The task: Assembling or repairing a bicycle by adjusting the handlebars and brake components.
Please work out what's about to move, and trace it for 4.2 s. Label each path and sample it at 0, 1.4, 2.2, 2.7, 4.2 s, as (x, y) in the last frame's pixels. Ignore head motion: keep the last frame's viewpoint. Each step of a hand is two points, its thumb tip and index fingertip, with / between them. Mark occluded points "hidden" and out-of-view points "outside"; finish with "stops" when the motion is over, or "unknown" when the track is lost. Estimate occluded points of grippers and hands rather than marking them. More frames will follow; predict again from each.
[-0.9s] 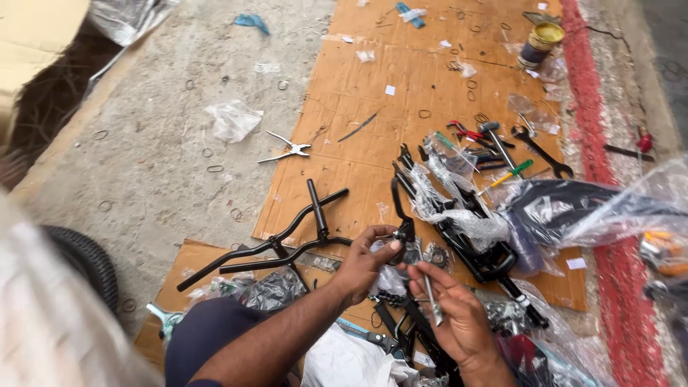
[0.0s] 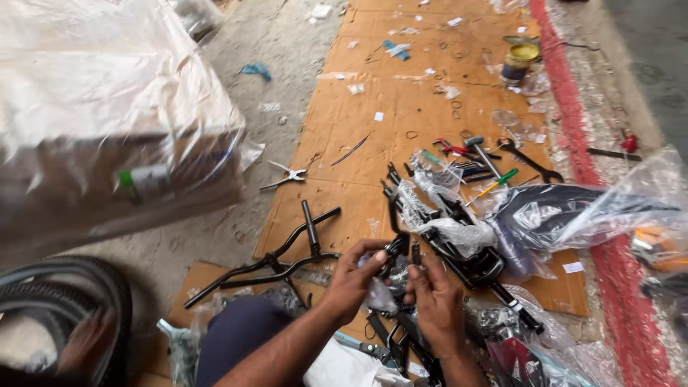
black brake lever with plastic wrap: (398, 244) (374, 254) (385, 269) (384, 271) (389, 268)
metal socket wrench: (417, 269) (384, 318) (388, 313) (382, 312) (373, 325)
left hand: (386, 256)/(393, 249) (370, 278)/(372, 266) (370, 279)/(376, 276) (370, 282)/(376, 274) (376, 282)/(371, 269)
right hand: (413, 269)/(416, 249) (404, 283)/(393, 291) (388, 286)/(392, 280) (386, 287)/(387, 286) (400, 283)/(388, 289)

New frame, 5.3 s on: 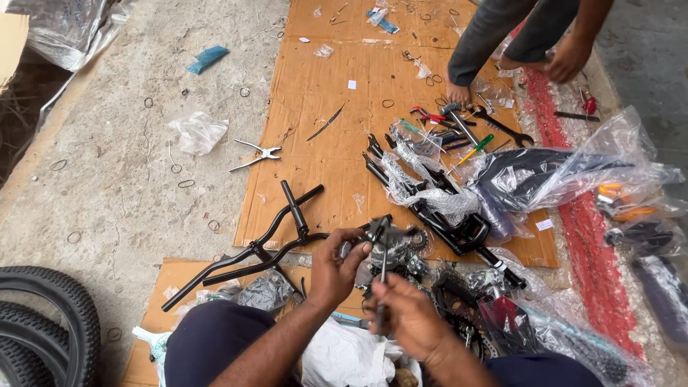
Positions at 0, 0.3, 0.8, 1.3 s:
black brake lever with plastic wrap: (374, 229) (365, 218) (391, 236) (397, 251)
metal socket wrench: (383, 277) (423, 260) (444, 252) (433, 258)
left hand: (369, 246)/(364, 238) (347, 227)/(347, 224) (373, 251)/(374, 244) (388, 265)/(382, 251)
right hand: (388, 279)/(382, 281) (414, 265)/(408, 267) (409, 271)/(419, 257) (405, 271)/(408, 265)

